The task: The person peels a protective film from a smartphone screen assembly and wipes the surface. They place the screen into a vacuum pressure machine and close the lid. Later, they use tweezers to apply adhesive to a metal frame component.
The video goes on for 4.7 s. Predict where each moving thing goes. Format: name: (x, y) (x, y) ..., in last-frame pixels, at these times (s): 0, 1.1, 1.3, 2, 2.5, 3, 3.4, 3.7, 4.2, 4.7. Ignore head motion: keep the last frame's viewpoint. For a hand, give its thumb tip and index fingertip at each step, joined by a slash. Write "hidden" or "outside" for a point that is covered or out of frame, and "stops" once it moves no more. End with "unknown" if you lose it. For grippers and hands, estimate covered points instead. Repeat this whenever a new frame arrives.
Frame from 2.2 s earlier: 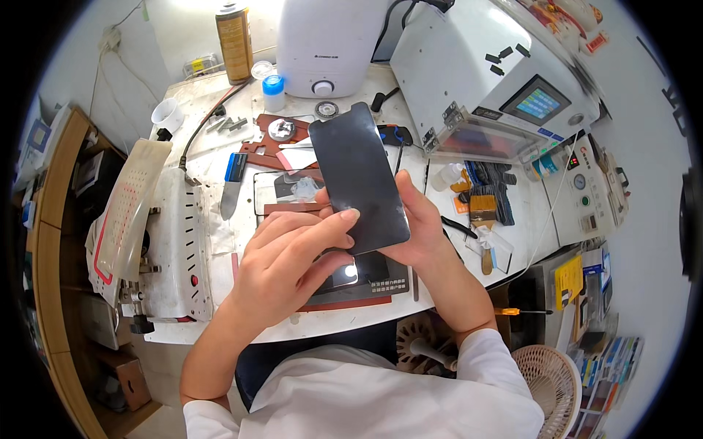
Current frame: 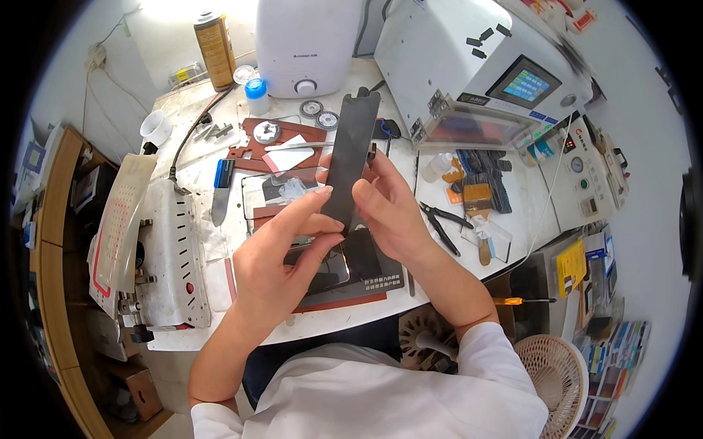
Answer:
black smartphone screen assembly: (351, 159) (344, 160) (344, 160) (342, 161) (342, 160) (341, 161) (340, 161) (341, 156) (342, 216) (353, 235)
left hand: (330, 239)/(324, 191) (323, 231)/(314, 182) (323, 229)/(311, 181) (319, 228)/(310, 180) (317, 227)/(307, 180) unknown
right hand: (354, 182)/(342, 139) (344, 172)/(338, 140) (343, 174)/(338, 140) (341, 173)/(334, 140) (339, 174)/(334, 141) (342, 173)/(332, 139) (343, 175)/(330, 141) (344, 180)/(330, 137) (400, 227)/(312, 200) (407, 227)/(315, 191)

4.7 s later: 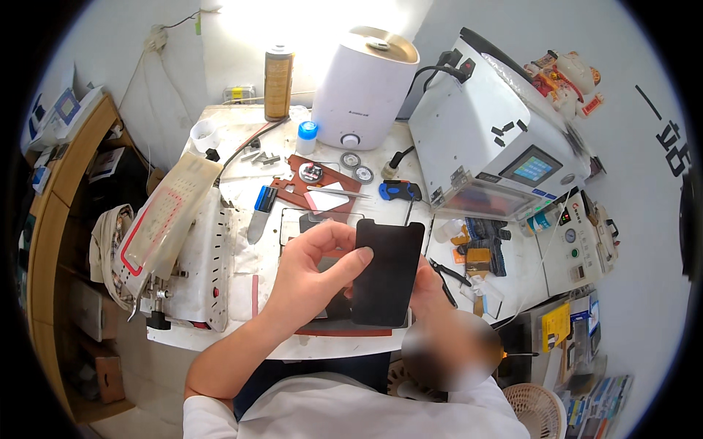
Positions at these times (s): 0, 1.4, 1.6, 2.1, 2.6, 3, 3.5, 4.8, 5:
black smartphone screen assembly: (387, 272) (384, 244) (383, 244) (411, 276) (424, 313) (424, 316) (420, 313) (424, 319) (424, 319)
left hand: (366, 252)/(364, 248) (350, 260)/(342, 229) (347, 260)/(339, 231) (369, 284)/(364, 256) (389, 318)/(382, 288) (389, 319)/(383, 289) unknown
right hand: (430, 271)/(356, 233) (367, 272)/(377, 224) (368, 271)/(377, 225) (392, 299)/(404, 257) (403, 332)/(423, 293) (404, 335)/(423, 296) (401, 334)/(419, 294) (404, 340)/(422, 298) (404, 339)/(421, 297)

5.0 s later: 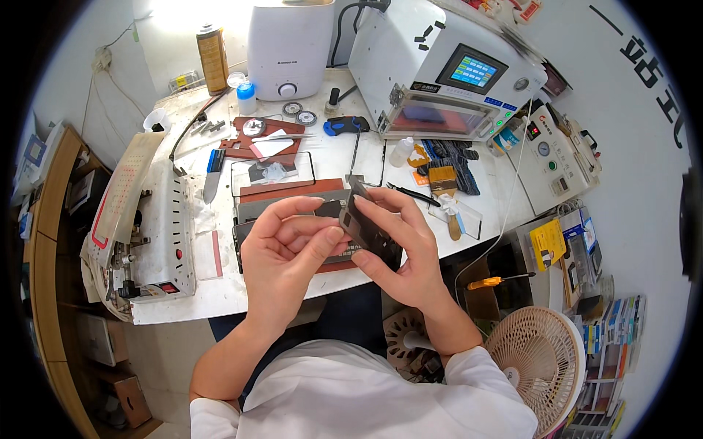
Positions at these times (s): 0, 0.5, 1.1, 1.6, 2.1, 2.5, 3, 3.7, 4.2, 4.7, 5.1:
black smartphone screen assembly: (370, 227) (369, 226) (368, 228) (368, 229) (368, 229) (365, 229) (362, 229) (384, 245) (399, 240) (407, 241) (413, 242)
clear protective film: hidden hidden hidden hidden hidden hidden hidden (386, 231) (396, 228) (402, 231) (408, 232)
left hand: (329, 233)/(316, 202) (328, 232)/(315, 201) (329, 236)/(316, 203) (329, 235)/(315, 203) (329, 233)/(313, 205) (326, 233)/(311, 206) (339, 236)/(323, 215) (364, 234)/(371, 223) (373, 232)/(381, 222) (377, 229)/(386, 220) (382, 232)/(392, 221)
right hand: (358, 257)/(360, 202) (356, 258)/(358, 203) (357, 260)/(357, 205) (356, 260)/(358, 205) (356, 259)/(357, 205) (353, 259)/(354, 205) (357, 269)/(359, 205) (406, 262)/(378, 205) (418, 262)/(403, 192) (425, 264)/(411, 193) (434, 266)/(416, 193)

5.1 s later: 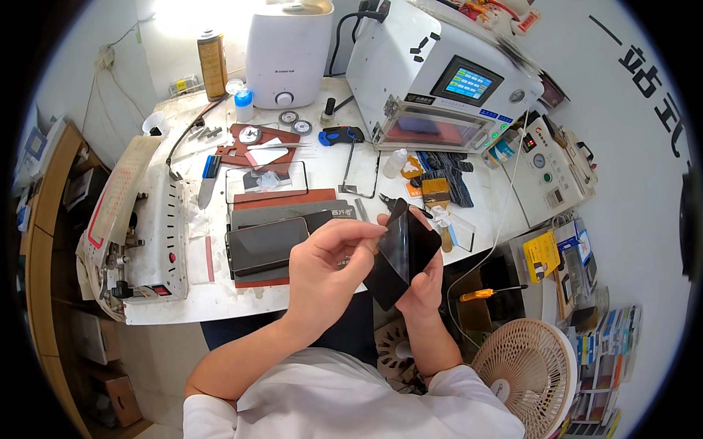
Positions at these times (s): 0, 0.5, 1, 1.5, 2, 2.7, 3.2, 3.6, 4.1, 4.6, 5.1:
black smartphone screen assembly: (402, 254) (411, 256) (399, 252) (397, 260) (397, 259) (395, 253) (389, 253) (386, 253) (384, 255) (385, 257) (395, 265)
clear protective film: (397, 244) (404, 246) (394, 252) (392, 253) (392, 253) (394, 254) (385, 255) (383, 256) (381, 259) (382, 260) (390, 267)
left hand: (371, 244)/(380, 233) (379, 244)/(390, 234) (387, 238)/(379, 230) (382, 243)/(380, 244) (383, 243)/(381, 243) (380, 238)/(381, 237) (376, 238)/(375, 236) (373, 240)/(372, 240) (369, 243)/(368, 242) (371, 246)/(370, 245) (381, 244)/(381, 245)
right hand: (421, 279)/(407, 205) (431, 281)/(414, 207) (395, 285)/(413, 210) (398, 295)/(411, 213) (399, 296)/(412, 214) (389, 292)/(414, 213) (381, 296)/(414, 213) (379, 302)/(413, 214) (375, 305)/(416, 217) (379, 307)/(418, 217) (394, 312)/(415, 216)

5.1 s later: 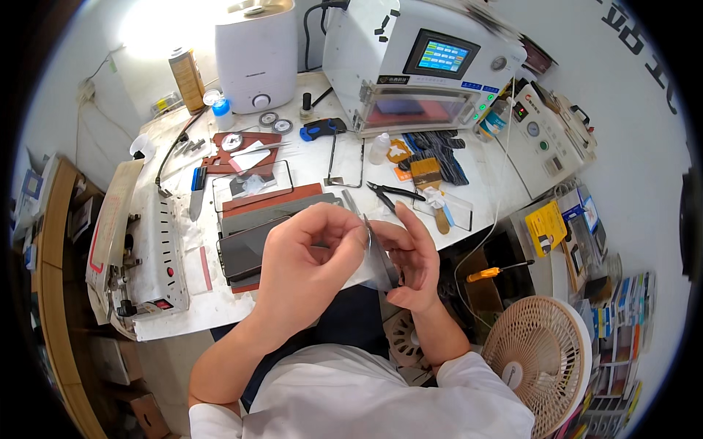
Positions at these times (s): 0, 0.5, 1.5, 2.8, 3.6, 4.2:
black smartphone screen assembly: (380, 255) (390, 253) (438, 233) (508, 231) (512, 231) (520, 233)
clear protective film: (371, 258) (377, 257) (409, 242) (428, 239) stops
left hand: (359, 235)/(359, 236) (364, 231)/(366, 236) (375, 224)/(378, 236) (390, 226)/(390, 231) (389, 221)/(388, 227) (381, 220)/(380, 228)
right hand: (383, 303)/(397, 201) (391, 298)/(403, 202) (442, 275)/(458, 188) (528, 251)/(526, 205) (529, 252)/(530, 204) (541, 254)/(540, 207)

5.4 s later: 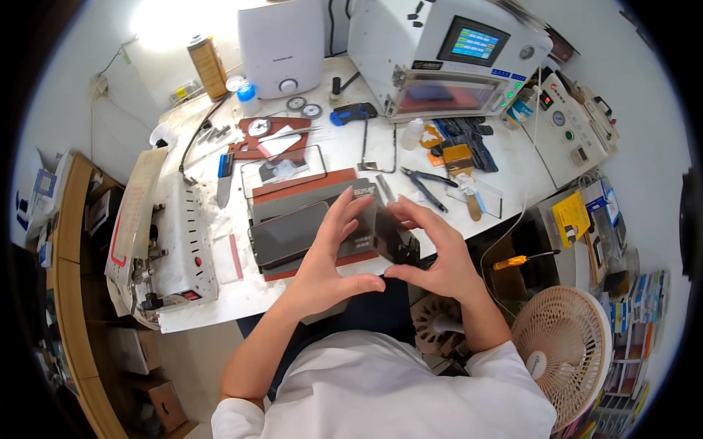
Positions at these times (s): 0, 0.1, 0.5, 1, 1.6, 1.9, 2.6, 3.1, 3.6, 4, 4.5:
black smartphone screen assembly: (395, 234) (369, 242) (321, 259) (313, 275) (318, 270) (323, 263) (328, 255) (317, 214) (313, 188) (323, 177) (323, 170)
left hand: (386, 294)/(349, 189) (364, 300)/(320, 192) (330, 306)/(297, 224) (322, 308)/(301, 247) (323, 303)/(303, 242) (320, 300)/(298, 239) (313, 299)/(272, 234) (252, 275)/(240, 244) (269, 279)/(247, 231) (274, 278)/(251, 227) (275, 282)/(252, 230)
right hand: (390, 271)/(402, 197) (373, 281)/(376, 207) (346, 296)/(308, 235) (328, 293)/(286, 268) (341, 305)/(294, 264) (343, 300)/(306, 244) (364, 273)/(333, 237) (346, 236)/(323, 195) (338, 212)/(320, 171) (344, 203)/(331, 159) (342, 200)/(330, 155)

